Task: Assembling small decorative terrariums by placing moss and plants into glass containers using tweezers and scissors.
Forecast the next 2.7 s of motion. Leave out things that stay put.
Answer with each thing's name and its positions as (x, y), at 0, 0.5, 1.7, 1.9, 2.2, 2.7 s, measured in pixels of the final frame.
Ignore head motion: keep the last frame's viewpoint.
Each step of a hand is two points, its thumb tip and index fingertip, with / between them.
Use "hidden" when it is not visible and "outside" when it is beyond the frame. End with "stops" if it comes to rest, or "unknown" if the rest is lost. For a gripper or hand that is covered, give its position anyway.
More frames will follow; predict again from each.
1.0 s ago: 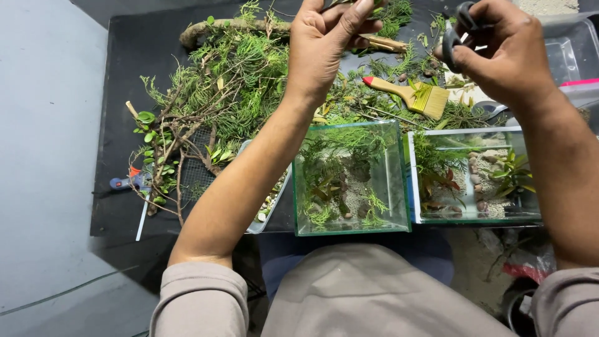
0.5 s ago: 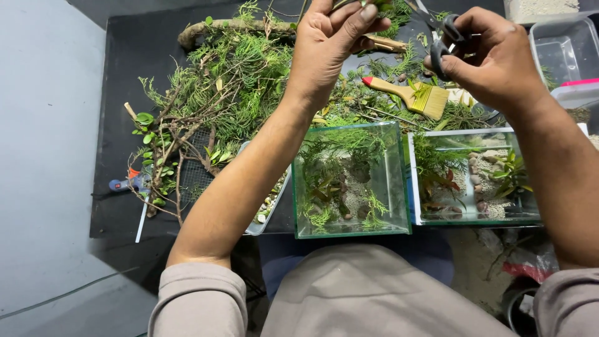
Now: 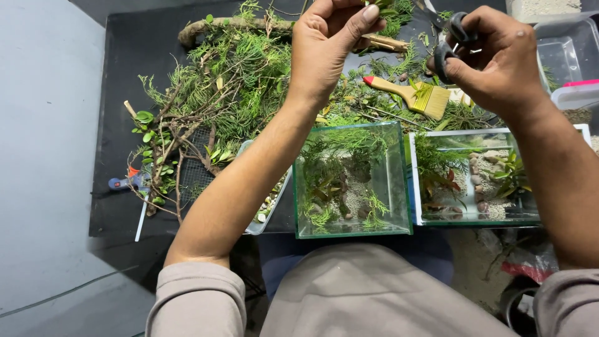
black-handled scissors: (444, 32) (441, 30) (440, 33) (466, 20) (461, 29) (439, 39)
leafy green plant sprig: (376, 5) (382, 6) (395, 9) (381, 6) (382, 5) (371, 4)
left hand: (373, 13)/outside (376, 18)/outside (385, 23)/(384, 6) (374, 17)/outside (369, 13)/outside (371, 15)/outside
right hand: (444, 57)/(450, 44) (434, 57)/(448, 46) (436, 52)/(454, 40) (445, 44)/(468, 28) (437, 51)/(468, 34) (426, 59)/(463, 45)

